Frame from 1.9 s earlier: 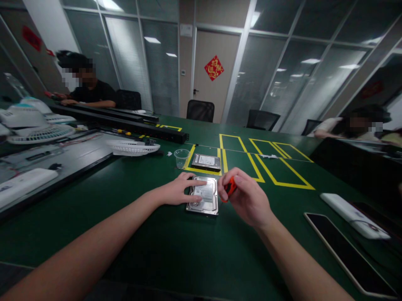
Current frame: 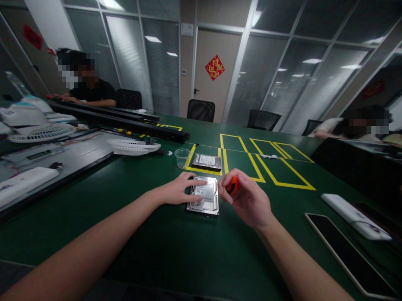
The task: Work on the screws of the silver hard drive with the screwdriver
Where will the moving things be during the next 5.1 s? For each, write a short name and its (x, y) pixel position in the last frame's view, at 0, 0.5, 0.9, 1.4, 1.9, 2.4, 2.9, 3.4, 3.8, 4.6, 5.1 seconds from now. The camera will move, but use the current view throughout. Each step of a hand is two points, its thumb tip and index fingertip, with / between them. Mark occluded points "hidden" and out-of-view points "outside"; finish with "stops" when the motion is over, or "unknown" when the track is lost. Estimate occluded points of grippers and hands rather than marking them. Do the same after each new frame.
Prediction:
right hand: (238, 174)/(228, 185) (238, 173)/(229, 185) (238, 174)/(229, 184) (239, 172)/(228, 183) (233, 178)/(230, 182) (235, 175)/(226, 180) (238, 173)/(224, 178) (231, 179)/(229, 181) (234, 176)/(226, 181) (232, 178)/(231, 182) (235, 176)/(227, 183)

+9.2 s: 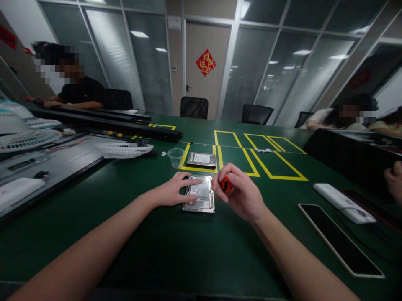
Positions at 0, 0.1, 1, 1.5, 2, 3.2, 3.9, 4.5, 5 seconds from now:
right hand: (227, 174)/(223, 180) (228, 173)/(220, 181) (231, 172)/(228, 182) (235, 168)/(224, 183) (229, 173)/(224, 180) (228, 177)/(228, 184) (230, 178)/(229, 185) (231, 177)/(227, 185) (234, 168)/(223, 181)

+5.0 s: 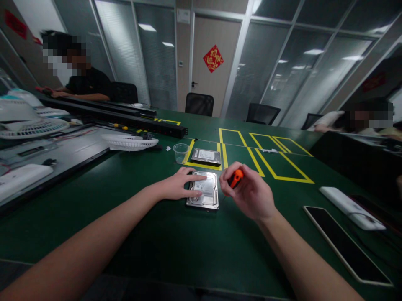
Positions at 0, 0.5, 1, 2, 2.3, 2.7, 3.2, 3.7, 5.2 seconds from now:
orange and black screwdriver: (235, 179) (233, 185) (233, 184) (233, 187) (232, 184) (233, 183) (233, 184) (233, 183) (226, 187)
right hand: (241, 165)/(230, 178) (235, 174)/(233, 181) (237, 170)/(230, 185) (235, 175)/(232, 185) (234, 174)/(230, 183) (236, 171)/(229, 186) (235, 174)/(232, 182) (237, 169)/(230, 184) (228, 180)/(226, 186)

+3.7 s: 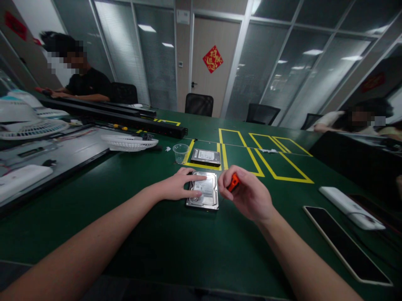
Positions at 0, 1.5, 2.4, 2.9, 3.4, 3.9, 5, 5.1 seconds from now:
orange and black screwdriver: (232, 183) (226, 188) (232, 182) (233, 179) (231, 182) stops
right hand: (236, 169)/(230, 184) (228, 180)/(225, 187) (237, 169)/(230, 181) (239, 166)/(228, 177) (233, 172)/(233, 178) (238, 168)/(228, 180) (236, 170)/(228, 181) (235, 171)/(229, 181)

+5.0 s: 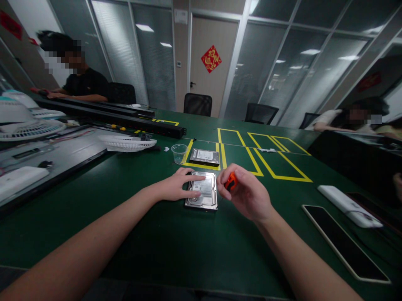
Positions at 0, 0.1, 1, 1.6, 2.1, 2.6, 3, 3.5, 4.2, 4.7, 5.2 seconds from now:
orange and black screwdriver: (229, 182) (229, 182) (224, 186) (229, 184) (229, 184) (228, 184) (227, 185) (230, 182) (229, 184) (229, 183) (223, 191)
right hand: (234, 170)/(227, 181) (234, 171)/(227, 181) (228, 176)/(220, 186) (232, 172)/(224, 182) (233, 172)/(225, 184) (231, 176)/(226, 183) (230, 177)/(226, 183) (236, 170)/(225, 183) (233, 172)/(225, 185) (233, 171)/(226, 184) (225, 180)/(215, 194)

